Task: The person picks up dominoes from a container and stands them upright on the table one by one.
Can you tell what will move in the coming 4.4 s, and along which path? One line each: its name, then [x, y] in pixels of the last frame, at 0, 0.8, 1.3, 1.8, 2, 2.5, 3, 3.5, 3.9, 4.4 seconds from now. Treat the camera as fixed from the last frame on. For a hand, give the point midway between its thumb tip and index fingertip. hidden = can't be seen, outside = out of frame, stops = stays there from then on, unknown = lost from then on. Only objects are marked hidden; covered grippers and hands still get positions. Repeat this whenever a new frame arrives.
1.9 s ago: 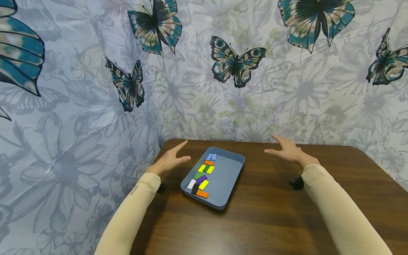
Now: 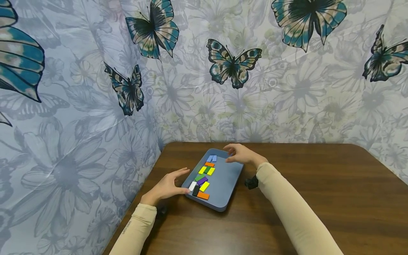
right hand: [224, 155] [214, 161] [212, 162] [211, 163] [212, 165] [213, 168] [212, 170] [213, 174] stops

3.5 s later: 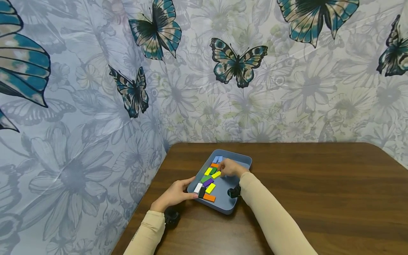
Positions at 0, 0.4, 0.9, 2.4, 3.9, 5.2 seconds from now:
yellow domino: [216, 174] [216, 175] [216, 174] [222, 169] [245, 160] [263, 162]
right hand: [219, 175] [220, 176] [220, 177] [223, 165] [244, 154] [263, 158]

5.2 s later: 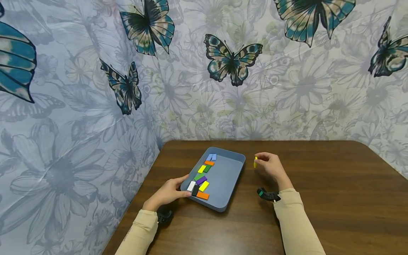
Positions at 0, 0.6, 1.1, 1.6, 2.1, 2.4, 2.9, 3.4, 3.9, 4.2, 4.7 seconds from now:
right hand: [256, 159] [256, 163] [256, 164] [256, 164] [256, 163] [257, 159] [246, 154] [225, 151] [215, 156] [213, 159] [213, 164]

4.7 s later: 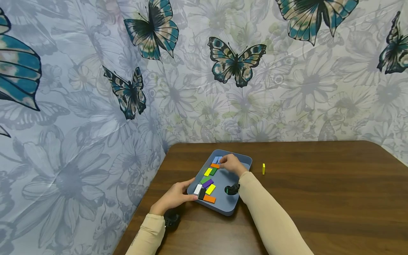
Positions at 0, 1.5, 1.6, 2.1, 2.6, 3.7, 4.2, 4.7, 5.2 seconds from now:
orange domino: [215, 166] [215, 167] [215, 166] [216, 166] [216, 166] [217, 165] [220, 164] [222, 163] [225, 160]
right hand: [219, 165] [218, 170] [218, 170] [219, 170] [219, 170] [220, 165] [222, 163] [225, 160] [227, 158]

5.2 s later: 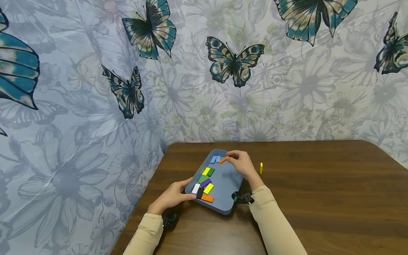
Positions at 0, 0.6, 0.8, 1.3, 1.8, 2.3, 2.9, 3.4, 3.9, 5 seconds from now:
orange domino: [224, 159] [236, 157] [240, 155] [254, 154] [266, 154] [269, 160] [266, 170] stops
right hand: [226, 157] [238, 153] [243, 152] [256, 149] [268, 150] [269, 156] [267, 165] [266, 167] [266, 167] [245, 155]

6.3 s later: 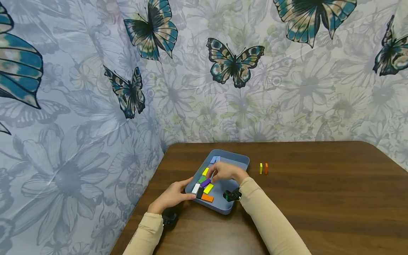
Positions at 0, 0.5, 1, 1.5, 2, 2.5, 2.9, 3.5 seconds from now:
yellow domino: [208, 188] [208, 188] [209, 189] [209, 188] [207, 189] [207, 186] [210, 182] [219, 174]
right hand: [209, 182] [210, 186] [211, 188] [212, 188] [210, 190] [209, 185] [211, 181] [220, 171]

